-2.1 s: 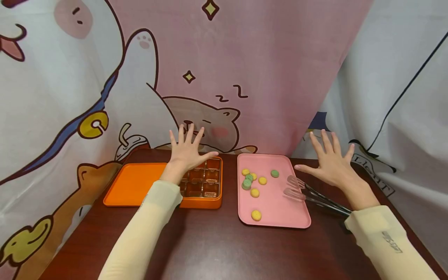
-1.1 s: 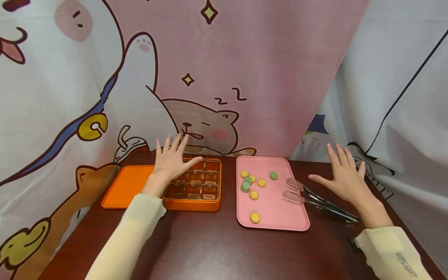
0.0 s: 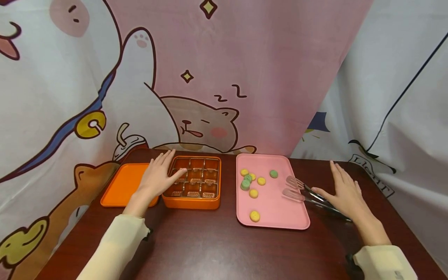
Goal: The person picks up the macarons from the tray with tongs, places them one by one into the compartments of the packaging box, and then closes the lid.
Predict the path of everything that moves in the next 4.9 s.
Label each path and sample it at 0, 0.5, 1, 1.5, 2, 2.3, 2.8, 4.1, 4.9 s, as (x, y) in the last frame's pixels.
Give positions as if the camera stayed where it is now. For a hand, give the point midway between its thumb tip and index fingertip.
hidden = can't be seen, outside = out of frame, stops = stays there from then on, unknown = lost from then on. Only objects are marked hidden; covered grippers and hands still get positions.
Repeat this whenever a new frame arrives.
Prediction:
metal tongs with black handles: (316, 199) (316, 199) (316, 199) (316, 199) (312, 195) (311, 196) (311, 193) (293, 212) (285, 216)
left hand: (184, 160) (179, 168) (177, 176) (176, 183) stops
right hand: (328, 174) (327, 181) (324, 187) (319, 195) (319, 198) (318, 199) (317, 197) (307, 220) (299, 221)

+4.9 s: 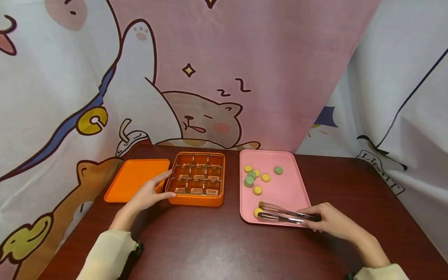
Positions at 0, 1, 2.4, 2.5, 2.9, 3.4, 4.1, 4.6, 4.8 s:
metal tongs with black handles: (290, 216) (291, 212) (281, 202) (280, 202) (273, 198) (261, 191) (253, 190) (248, 191) (247, 192)
right hand: (304, 220) (304, 216) (295, 208) (294, 208) (286, 204) (276, 200) (269, 199) (263, 198) (261, 197)

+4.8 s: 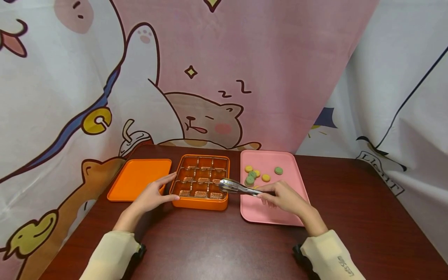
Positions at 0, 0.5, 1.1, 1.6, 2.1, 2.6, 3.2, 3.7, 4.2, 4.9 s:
metal tongs with black handles: (247, 191) (244, 191) (242, 190) (247, 183) (259, 177) (272, 178) (275, 185) stops
right hand: (261, 196) (257, 197) (255, 198) (260, 189) (276, 186) (290, 189) (295, 196) stops

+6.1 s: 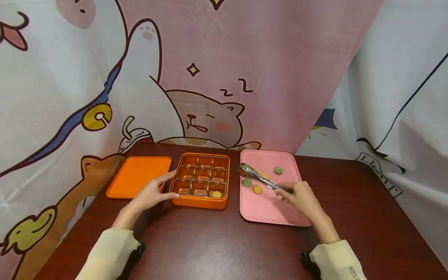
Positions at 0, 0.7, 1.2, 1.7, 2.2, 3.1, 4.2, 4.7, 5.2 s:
metal tongs with black handles: (266, 181) (254, 179) (249, 180) (245, 180) (246, 179) (257, 176) (269, 182) (271, 185) (271, 187)
green macaron: (242, 170) (231, 167) (225, 168) (219, 181) stops
right hand: (280, 191) (270, 187) (263, 187) (259, 189) (260, 187) (271, 185) (285, 191) (287, 194) (288, 196)

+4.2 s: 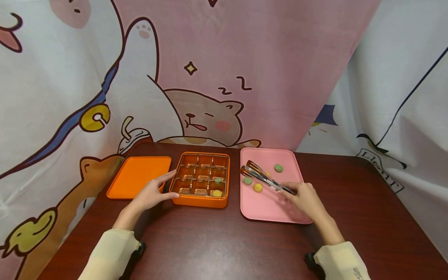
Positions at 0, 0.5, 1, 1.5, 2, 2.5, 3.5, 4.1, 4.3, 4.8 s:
metal tongs with black handles: (269, 180) (271, 183) (271, 185) (271, 188) (270, 187) (270, 186) (270, 181) (266, 178) (265, 177) (262, 173)
green macaron: (247, 180) (247, 180) (247, 180) (247, 181) (247, 180) (246, 179) (247, 171) (242, 167) (241, 166) (238, 162)
right hand: (285, 189) (288, 191) (288, 194) (288, 196) (289, 195) (289, 194) (287, 191) (283, 188) (282, 187) (278, 184)

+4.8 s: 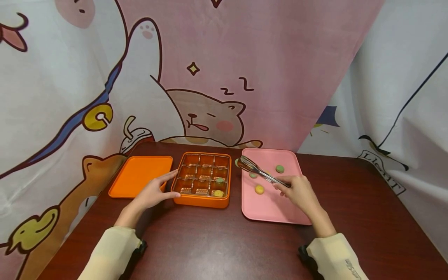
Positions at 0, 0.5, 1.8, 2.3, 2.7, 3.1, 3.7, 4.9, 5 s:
metal tongs with black handles: (263, 173) (257, 171) (249, 170) (251, 171) (255, 170) (258, 171) (266, 172) (279, 183) (280, 184)
green macaron: (239, 163) (232, 160) (223, 169) stops
right hand: (279, 184) (272, 180) (263, 178) (265, 178) (268, 178) (274, 181) (283, 182) (296, 193) (297, 195)

